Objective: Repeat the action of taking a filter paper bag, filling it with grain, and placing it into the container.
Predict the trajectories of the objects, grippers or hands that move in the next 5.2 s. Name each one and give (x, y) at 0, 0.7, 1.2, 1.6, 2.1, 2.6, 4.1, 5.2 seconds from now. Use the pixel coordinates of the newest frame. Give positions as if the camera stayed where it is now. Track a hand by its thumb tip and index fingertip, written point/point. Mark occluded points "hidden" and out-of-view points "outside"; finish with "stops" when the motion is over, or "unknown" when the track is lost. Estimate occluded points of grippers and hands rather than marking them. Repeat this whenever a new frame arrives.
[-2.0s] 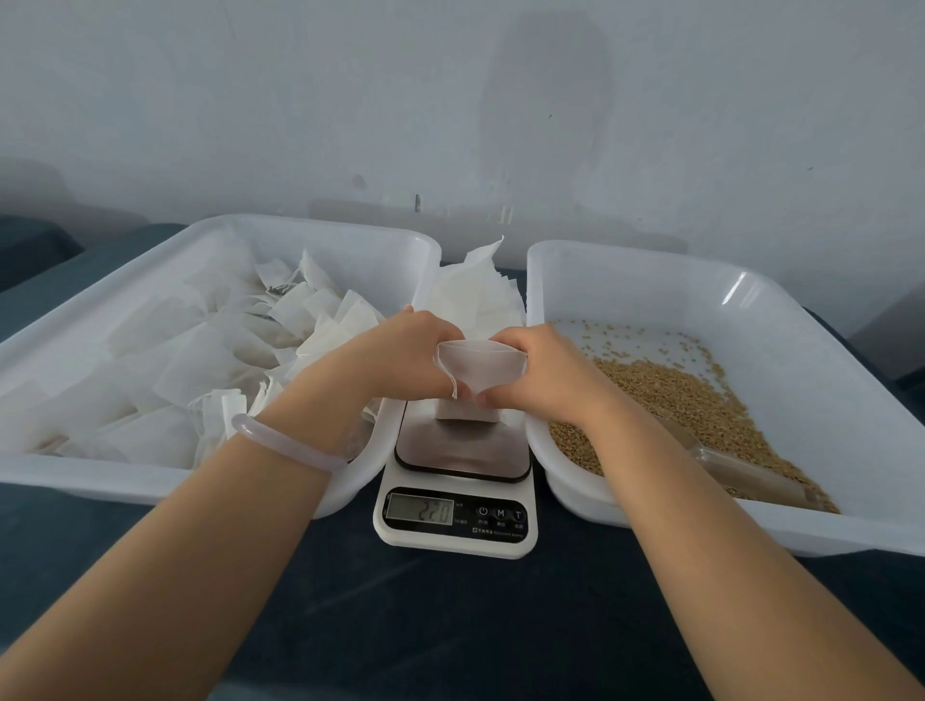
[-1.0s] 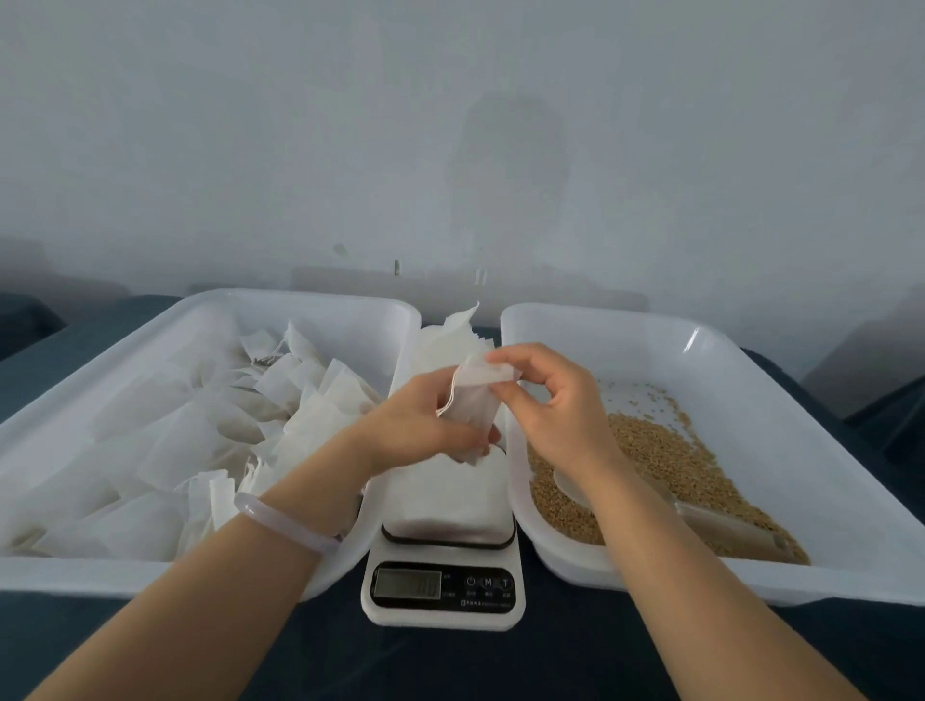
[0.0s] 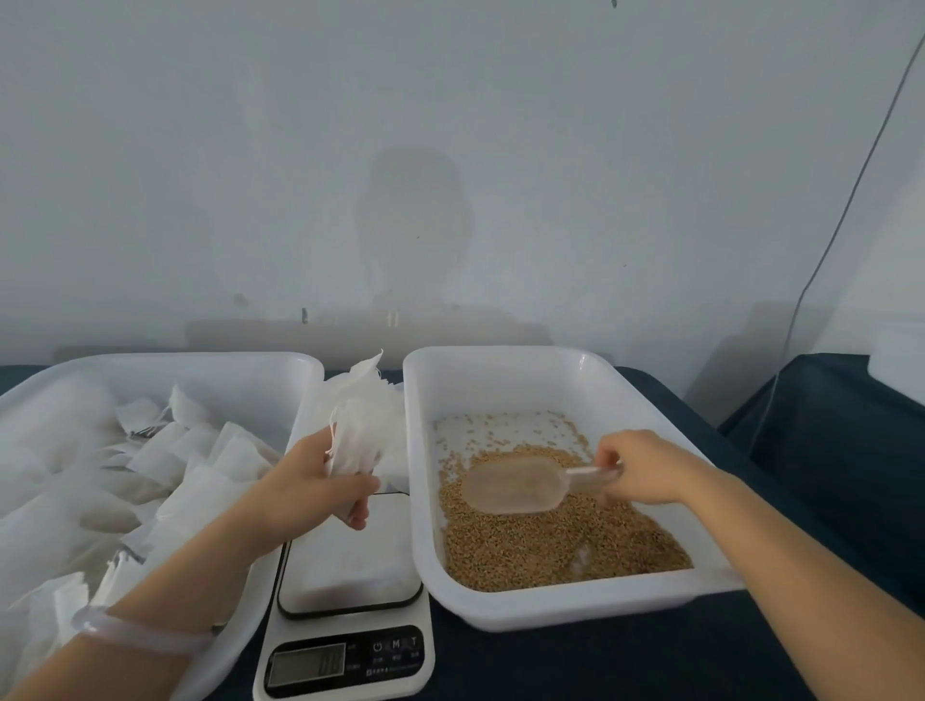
white filter paper bag: (356, 448) (358, 450) (378, 439) (476, 433) (497, 440) (501, 447) (466, 450) (531, 460)
clear plastic scoop: (535, 484) (550, 521) (587, 481) (603, 494) (624, 484) (606, 402) (549, 530) (549, 530)
left hand: (369, 483)/(366, 469) (373, 484)/(371, 470) (405, 485)/(397, 447) (485, 474)/(468, 441) (482, 464)/(480, 438) (487, 471)/(483, 439) (506, 498)/(491, 445) (373, 472)/(359, 429)
right hand: (594, 500)/(591, 472) (616, 535)/(588, 504) (659, 484)/(633, 457) (671, 477)/(644, 449) (697, 476)/(671, 442) (685, 385)/(650, 359) (530, 502)/(515, 449) (536, 475)/(547, 473)

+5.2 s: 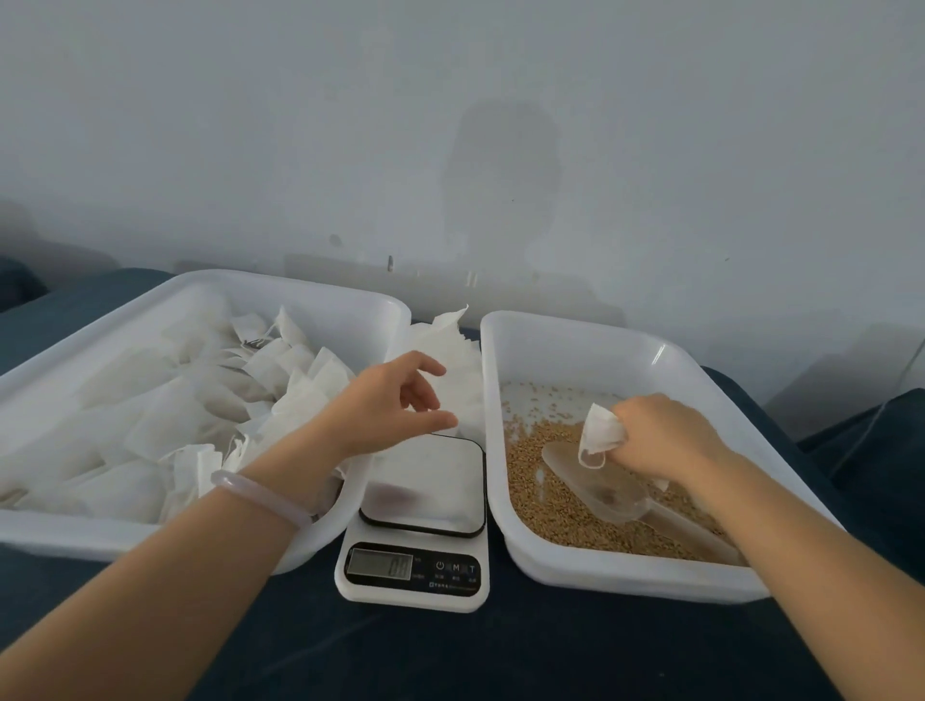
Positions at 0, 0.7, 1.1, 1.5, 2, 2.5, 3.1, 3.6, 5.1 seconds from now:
white filter paper bag: (604, 435) (608, 403) (474, 377) (442, 421) (429, 443) stops
left hand: (457, 413)/(448, 372) (462, 419)/(452, 372) (472, 388)/(473, 348) (448, 388)/(458, 388) (430, 431)/(420, 419) (431, 442)/(432, 411) (432, 433)/(431, 415) (434, 428)/(426, 425) (425, 446)/(432, 429)
right hand: (606, 450)/(618, 450) (572, 410)/(573, 389) (432, 402)/(438, 378) (456, 412)/(466, 425) (444, 436)/(446, 430) (444, 447)/(449, 394) (445, 447)/(448, 396) (447, 437)/(445, 414) (414, 458)/(430, 395)

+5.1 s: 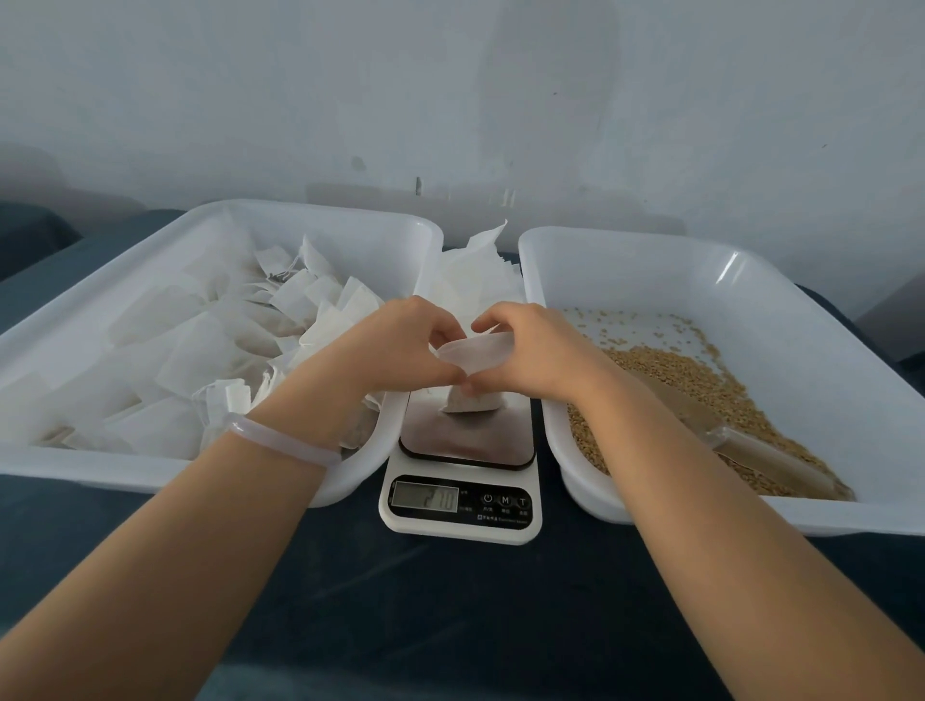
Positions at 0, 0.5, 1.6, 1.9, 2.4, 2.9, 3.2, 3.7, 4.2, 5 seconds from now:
white filter paper bag: hidden hidden hidden hidden (496, 258) (508, 212) (502, 252) (534, 299) (557, 287) (523, 304)
left hand: (466, 375)/(473, 357) (464, 354)/(465, 360) (322, 298)/(328, 282) (485, 318)/(487, 320) (464, 282)/(464, 280) (466, 232)/(462, 205) (456, 280)/(470, 273) (495, 303)/(502, 278) (550, 346)/(547, 264) (503, 337)/(517, 294)
right hand: (455, 389)/(468, 320) (468, 380)/(468, 339) (506, 280)/(514, 256) (536, 267)/(543, 247) (519, 308)/(517, 283) (523, 307)/(516, 287) (565, 246)/(548, 248) (540, 287)/(557, 254) (553, 284)/(559, 267) (560, 311)/(564, 302)

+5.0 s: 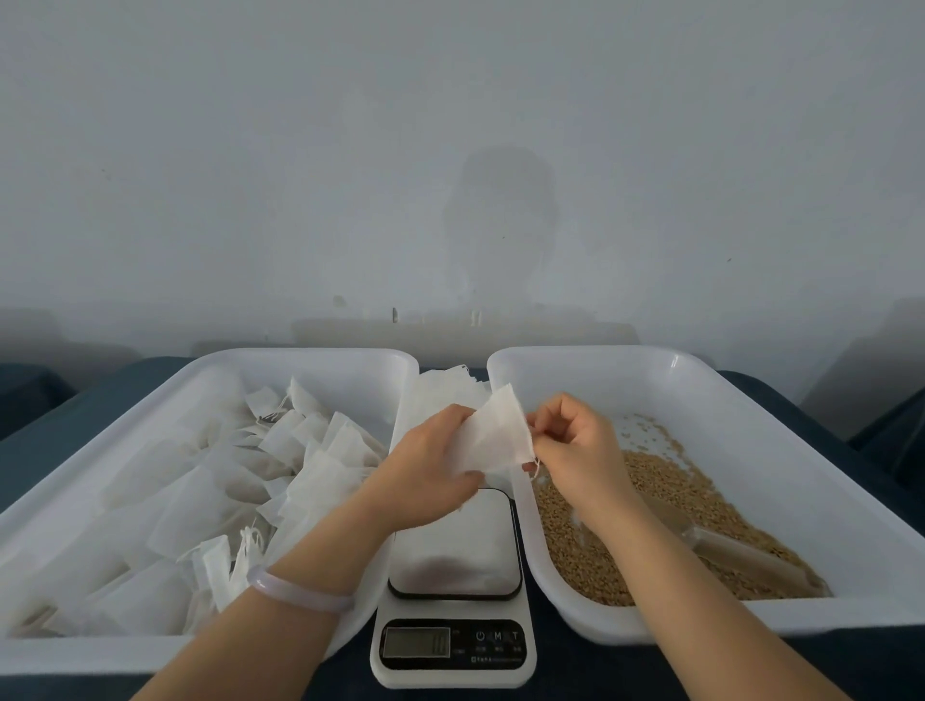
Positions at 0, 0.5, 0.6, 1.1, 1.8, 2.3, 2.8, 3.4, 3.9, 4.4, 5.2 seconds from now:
clear plastic scoop: (685, 535) (685, 535) (685, 535) (685, 535) (685, 535) (685, 535) (685, 535) (656, 521) (672, 447) (594, 471) (706, 484)
white filter paper bag: (491, 435) (502, 419) (498, 420) (493, 439) (482, 467) (477, 457) (472, 454) (468, 458) (467, 466) (465, 469) (536, 441)
left hand: (477, 466)/(484, 427) (488, 456)/(472, 387) (474, 436)/(471, 405) (489, 462)/(479, 411) (510, 512)/(494, 438) (503, 506)/(478, 424) (503, 479)/(479, 440) (497, 458)/(473, 447) (492, 462)/(471, 451) (493, 465)/(471, 457) (577, 457)/(546, 425)
right hand: (525, 437)/(525, 433) (528, 436)/(500, 415) (525, 439)/(496, 418) (522, 438)/(527, 463) (494, 462)/(512, 493) (480, 482)/(495, 488) (491, 441)/(476, 457) (690, 553)/(676, 515) (705, 482)/(715, 450) (643, 511)/(638, 480) (766, 479)/(738, 456)

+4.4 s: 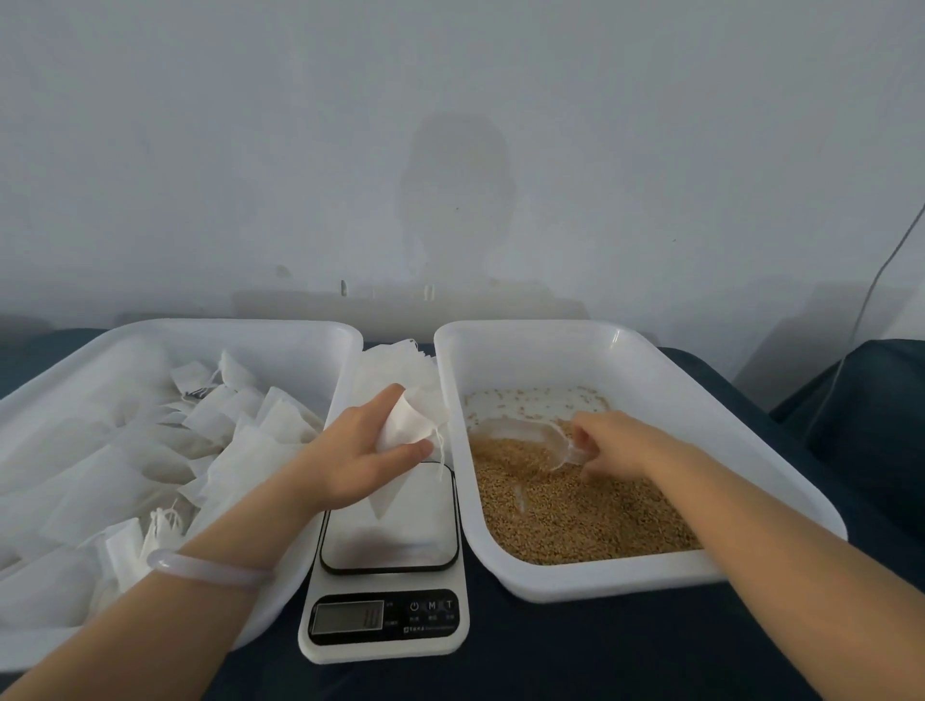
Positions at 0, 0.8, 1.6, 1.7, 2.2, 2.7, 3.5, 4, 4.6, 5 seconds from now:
clear plastic scoop: (535, 442) (637, 453) (651, 395) (652, 400) (630, 387) (657, 401) (601, 513) stops
white filter paper bag: (400, 442) (470, 413) (552, 442) (558, 448) (561, 455) (549, 453) (416, 412) (404, 430) (397, 466) (397, 464)
left hand: (429, 438)/(408, 430) (510, 428)/(482, 396) (592, 457)/(546, 408) (596, 461)/(548, 417) (596, 454)/(539, 429) (554, 422)/(538, 430) (413, 390)/(431, 362) (392, 446)/(388, 446) (390, 483)/(385, 456) (396, 492)/(401, 438)
right hand: (581, 480)/(577, 451) (692, 447)/(668, 425) (701, 369)/(670, 351) (695, 367)/(664, 350) (669, 338)/(634, 321) (720, 390)/(696, 367) (433, 429)/(421, 421) (413, 437)/(418, 436) (387, 496)/(398, 435) (377, 509)/(396, 413)

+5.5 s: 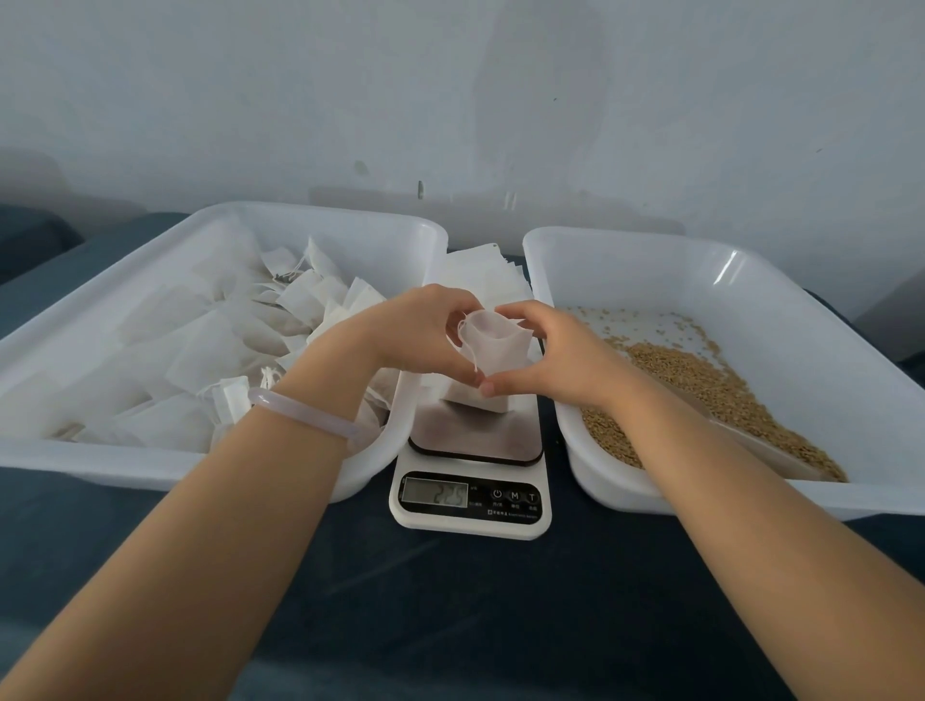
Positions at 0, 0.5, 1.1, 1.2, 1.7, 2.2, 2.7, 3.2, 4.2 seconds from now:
clear plastic scoop: (715, 426) (715, 426) (715, 426) (715, 426) (715, 426) (679, 412) (693, 377) (673, 420) (692, 443)
white filter paper bag: (488, 358) (489, 359) (489, 359) (489, 359) (519, 301) (526, 280) (502, 272) (494, 271) (487, 275)
left hand: (484, 380)/(490, 332) (483, 379)/(489, 332) (482, 380)/(487, 337) (476, 377)/(480, 345) (525, 359)/(520, 335) (532, 337)/(513, 314) (517, 330)/(525, 313) (523, 317)/(519, 302) (500, 312)/(501, 303)
right hand: (471, 389)/(488, 308) (473, 388)/(482, 315) (476, 388)/(483, 325) (481, 386)/(486, 338) (537, 285)/(544, 276) (710, 462)/(701, 423) (713, 428)/(720, 389) (706, 448)/(695, 412) (732, 465)/(711, 430)

